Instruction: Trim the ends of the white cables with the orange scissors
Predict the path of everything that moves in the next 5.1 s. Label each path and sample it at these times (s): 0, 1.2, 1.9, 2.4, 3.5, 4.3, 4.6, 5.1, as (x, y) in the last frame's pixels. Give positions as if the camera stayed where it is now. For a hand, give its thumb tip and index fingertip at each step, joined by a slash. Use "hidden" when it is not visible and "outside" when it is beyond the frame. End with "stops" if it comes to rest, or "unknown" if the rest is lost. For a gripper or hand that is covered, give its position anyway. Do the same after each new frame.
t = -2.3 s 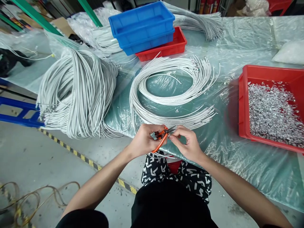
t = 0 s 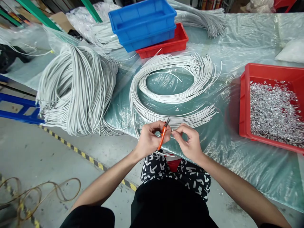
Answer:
orange-handled scissors: (163, 133) (163, 134) (162, 134) (167, 109) (162, 99) (161, 99) (163, 98) (160, 97)
white cable: (171, 132) (170, 132) (171, 132) (157, 137) (166, 140) (153, 153) (164, 156) hidden
left hand: (171, 134)/(168, 134) (169, 135)/(169, 134) (170, 133)/(168, 134) (171, 112)/(170, 114) (169, 97)/(166, 100) (164, 96)/(164, 101) (164, 98)/(164, 102) (161, 99)/(158, 104)
right hand: (173, 132)/(177, 140) (172, 133)/(174, 138) (171, 133)/(172, 138) (166, 138)/(165, 143) (170, 130)/(166, 130) (161, 155)/(160, 158) (170, 158)/(169, 160) (162, 160)/(167, 156)

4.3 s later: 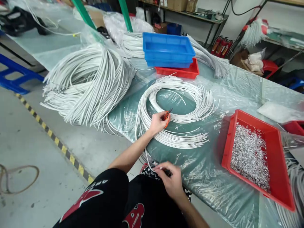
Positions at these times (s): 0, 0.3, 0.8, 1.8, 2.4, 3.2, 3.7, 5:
white cable: hidden hidden hidden hidden hidden hidden (192, 146) (175, 143)
right hand: (156, 168)/(154, 170) (160, 172)/(157, 173) (153, 172)/(157, 169) (125, 168)/(127, 168) (166, 199)/(164, 190) (193, 151)/(193, 144) (193, 148)/(192, 145) (183, 140)/(175, 145)

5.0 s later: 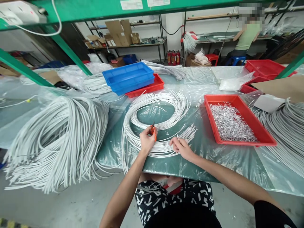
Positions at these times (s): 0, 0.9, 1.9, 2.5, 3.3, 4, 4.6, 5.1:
orange-handled scissors: (154, 132) (158, 159) (163, 163) (164, 161) (163, 163) (164, 174) (165, 164) (162, 161)
white cable: (169, 145) (170, 150) (170, 156) (170, 156) (171, 156) (169, 163) (171, 158) (170, 154)
left hand: (156, 129)/(156, 132) (161, 156)/(156, 162) (168, 162)/(157, 169) (169, 159)/(159, 166) (170, 162)/(158, 169) (172, 170)/(165, 181) (170, 163)/(160, 170) (168, 159)/(168, 155)
right hand: (174, 138)/(171, 146) (176, 147)/(176, 156) (174, 151)/(170, 159) (174, 149)/(173, 158) (174, 151)/(176, 159) (172, 159)/(171, 163) (174, 153)/(179, 162) (173, 152)/(176, 161)

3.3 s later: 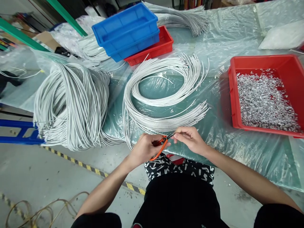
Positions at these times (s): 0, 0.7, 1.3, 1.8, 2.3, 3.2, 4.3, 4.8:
orange-handled scissors: (161, 144) (162, 155) (163, 145) (159, 142) (161, 142) stops
white cable: (171, 138) (169, 145) (170, 141) (169, 136) (169, 138) stops
left hand: (169, 143)/(155, 149) (171, 152)/(163, 161) (169, 145)/(158, 151) (167, 141)/(168, 137) (167, 138)/(165, 144) (170, 141)/(157, 146) (170, 142)/(159, 147) (171, 142)/(156, 146)
right hand: (174, 134)/(176, 142) (172, 141)/(170, 145) (174, 136)/(179, 146) (173, 135)/(176, 146) (170, 139)/(172, 144) (175, 133)/(174, 138) stops

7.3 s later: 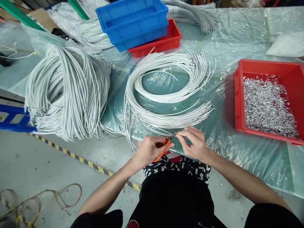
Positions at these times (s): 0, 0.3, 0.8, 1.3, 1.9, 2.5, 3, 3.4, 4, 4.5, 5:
orange-handled scissors: (165, 145) (166, 144) (165, 141) (168, 135) (167, 134) (164, 137) (162, 136) (162, 135) (162, 137) (161, 136) (163, 139)
white cable: (173, 139) (174, 139) (174, 136) (177, 131) (176, 134) (172, 135) (173, 137) (172, 137) (172, 139) stops
left hand: (172, 145)/(159, 151) (173, 145)/(158, 150) (173, 143)/(165, 145) (177, 135)/(176, 131) (175, 135)/(175, 132) (170, 139)/(170, 140) (176, 140)/(170, 142) (175, 139)/(170, 140) (172, 141)/(168, 143) (173, 140)/(168, 143) (169, 143)/(167, 144)
right hand: (178, 136)/(176, 139) (179, 133)/(178, 142) (180, 130)/(177, 139) (180, 129)/(179, 141) (179, 130)/(177, 139) (175, 135)/(174, 142) (175, 137)/(177, 145) (174, 136)/(177, 145) (175, 138)/(174, 143) (174, 138)/(173, 143) (176, 138)/(174, 146)

